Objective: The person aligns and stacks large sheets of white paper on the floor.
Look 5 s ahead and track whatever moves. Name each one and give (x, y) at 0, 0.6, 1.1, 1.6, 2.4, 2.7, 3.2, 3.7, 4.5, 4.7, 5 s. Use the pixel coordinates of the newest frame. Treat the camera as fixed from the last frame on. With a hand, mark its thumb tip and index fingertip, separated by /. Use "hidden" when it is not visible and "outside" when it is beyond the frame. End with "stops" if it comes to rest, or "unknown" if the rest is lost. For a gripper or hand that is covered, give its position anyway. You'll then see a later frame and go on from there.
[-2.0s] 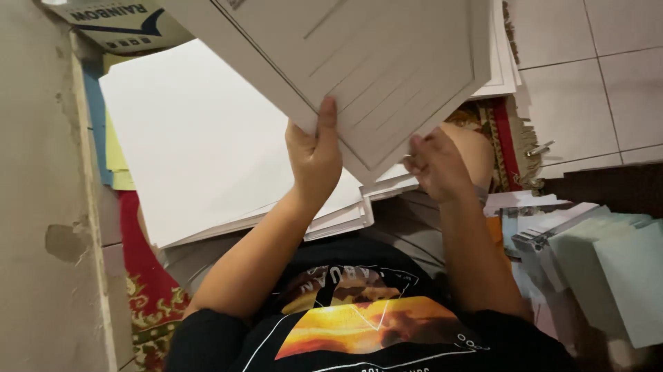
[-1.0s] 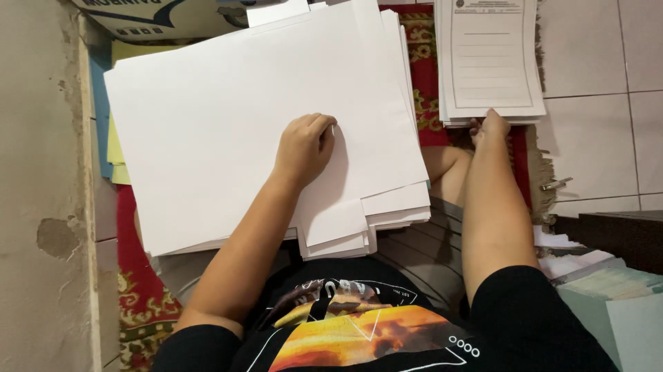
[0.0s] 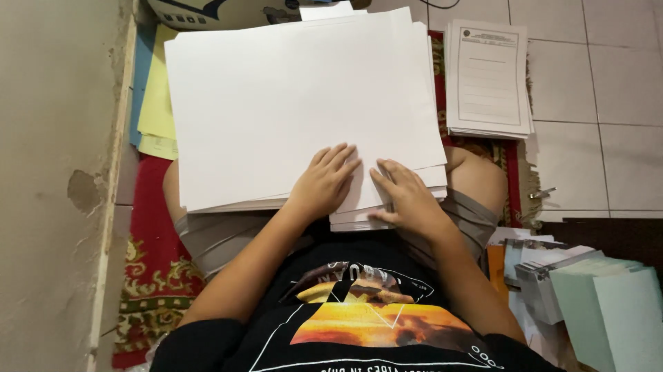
white printed paper folder: (306, 112) (307, 114) (304, 108) (306, 109) (304, 109) (306, 107) (306, 107) (304, 110) (299, 112) (294, 108) (273, 109)
left hand: (349, 179)/(360, 161) (343, 221)/(345, 181) (339, 183)/(334, 150) (331, 179)/(333, 151) (330, 182)/(330, 152) (318, 180)/(326, 155) (313, 180)/(319, 153) (345, 188)/(349, 161) (349, 193)/(341, 162) (351, 191)/(348, 158) (344, 185)/(355, 161)
right hand: (372, 216)/(369, 171) (373, 213)/(367, 177) (372, 162)/(374, 148) (355, 161)/(364, 130) (332, 149)/(332, 120) (323, 152)/(329, 119) (313, 156)/(308, 126) (404, 156)/(413, 132) (423, 162)/(448, 132) (424, 167)/(424, 141) (391, 185)/(390, 158)

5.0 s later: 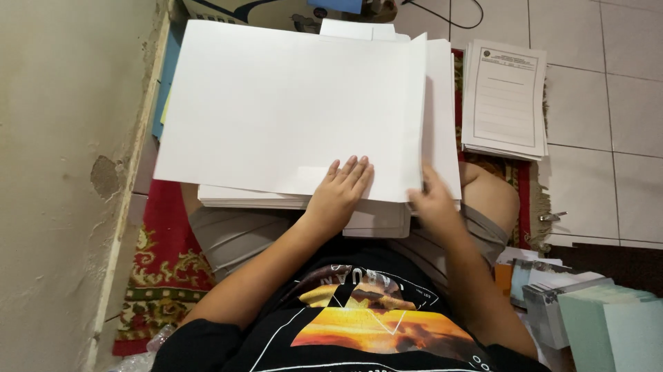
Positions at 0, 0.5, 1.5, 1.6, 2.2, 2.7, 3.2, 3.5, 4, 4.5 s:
white printed paper folder: (295, 112) (279, 108) (275, 108) (275, 109) (274, 107) (275, 108) (274, 110) (275, 113) (343, 130) (352, 122)
left hand: (358, 191)/(372, 168) (348, 195)/(368, 178) (348, 197)/(365, 177) (349, 197)/(366, 177) (348, 196)/(366, 178) (345, 195)/(367, 178) (345, 196)/(366, 179) (344, 197)/(365, 180) (352, 220)/(386, 215) (258, 113)/(250, 90)
right hand: (406, 195)/(406, 168) (375, 167)/(380, 138) (376, 96)/(386, 68) (376, 110)/(386, 81) (372, 107)/(382, 80) (371, 130)/(382, 101) (371, 115)/(383, 88) (372, 78)/(386, 53) (461, 124)/(449, 111) (442, 136)/(453, 119)

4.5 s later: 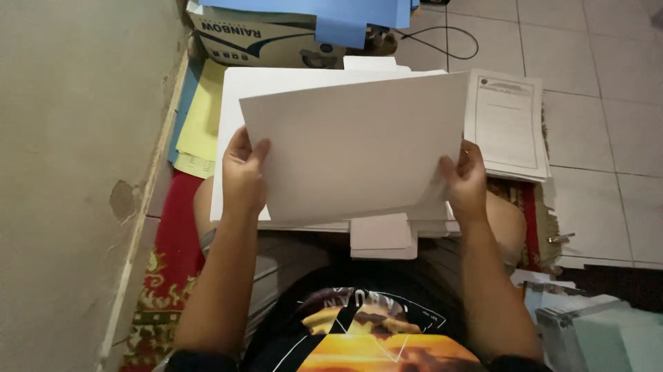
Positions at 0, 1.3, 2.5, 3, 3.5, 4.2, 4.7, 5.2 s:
left hand: (270, 141)/(263, 120) (311, 136)/(299, 114) (317, 137)/(292, 113) (341, 139)/(338, 117) (323, 129)/(323, 106) (308, 118)/(287, 97) stops
right hand: (445, 160)/(455, 144) (392, 128)/(414, 106) (398, 143)/(418, 120) (405, 161)/(421, 138) (328, 139)/(333, 110) (392, 159)/(412, 132) (330, 126)/(340, 98) (406, 149)/(421, 124)

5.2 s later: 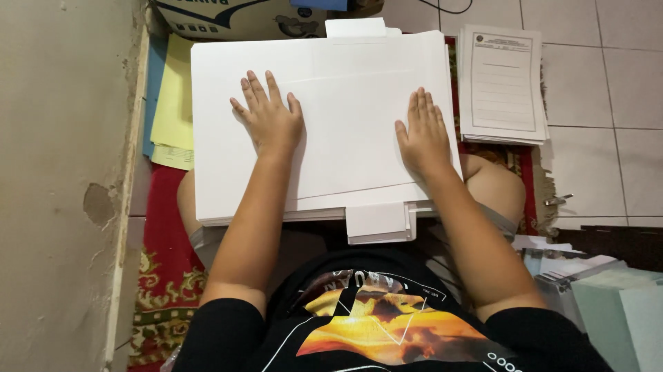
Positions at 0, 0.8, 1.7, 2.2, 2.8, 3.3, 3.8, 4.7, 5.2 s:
left hand: (289, 96)/(265, 72) (307, 109)/(286, 83) (293, 97)/(270, 73) (287, 99)/(269, 75) (277, 94)/(256, 70) (290, 127)/(276, 102) (298, 104)/(279, 79) (282, 104)/(258, 81) (279, 102)/(255, 77)
right hand: (398, 122)/(414, 93) (355, 138)/(368, 102) (390, 121)/(404, 89) (306, 117)/(302, 88) (404, 119)/(416, 91) (402, 133)/(419, 108) (309, 121)/(323, 86) (342, 153)/(357, 119) (350, 90)/(366, 60)

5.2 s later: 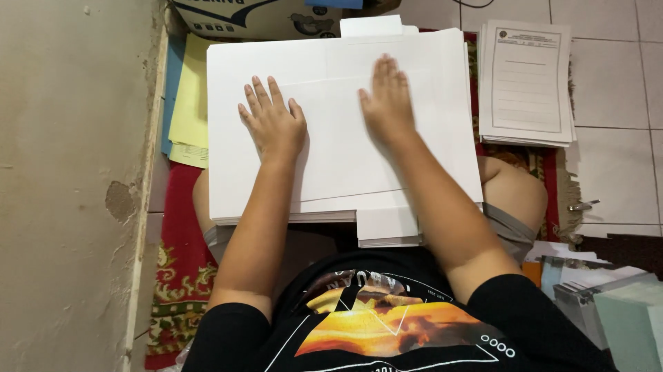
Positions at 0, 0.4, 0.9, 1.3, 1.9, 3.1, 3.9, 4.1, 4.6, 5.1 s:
left hand: (291, 101)/(268, 77) (291, 102)/(268, 77) (292, 104)/(272, 82) (296, 102)/(271, 81) (317, 155)/(296, 126) (314, 102)/(294, 74) (304, 98)/(284, 71) (283, 99)/(260, 77) (296, 175)/(276, 151) (317, 129)/(299, 104)
right hand: (362, 90)/(380, 59) (409, 102)/(431, 73) (317, 117)/(321, 84) (406, 104)/(425, 79) (413, 115)/(427, 90) (414, 122)/(426, 91) (339, 95)/(350, 61) (383, 95)/(399, 65) (413, 165)/(429, 137) (377, 129)/(393, 99)

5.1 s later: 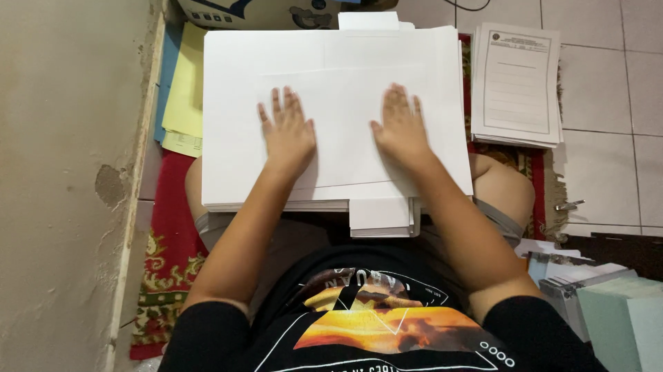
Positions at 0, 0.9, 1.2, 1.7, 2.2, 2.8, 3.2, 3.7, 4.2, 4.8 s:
white printed paper folder: (347, 126) (343, 127) (345, 129) (347, 131) (344, 128) (351, 143) (361, 136) (469, 80) (589, 94) (518, 83)
left hand: (311, 121)/(294, 95) (282, 113)/(261, 90) (284, 116)/(263, 93) (281, 115)/(262, 91) (280, 115)/(264, 91) (352, 169)/(356, 142) (377, 170)/(401, 155) (395, 93)/(403, 65) (398, 106)/(406, 91) (395, 111)/(403, 107)
right hand: (370, 123)/(387, 94) (392, 113)/(415, 86) (307, 139)/(317, 103) (367, 90)/(388, 63) (409, 180)/(424, 158) (437, 160)/(431, 147) (443, 187)/(426, 159) (495, 177)/(498, 193) (558, 140)/(554, 152) (516, 124)/(514, 130)

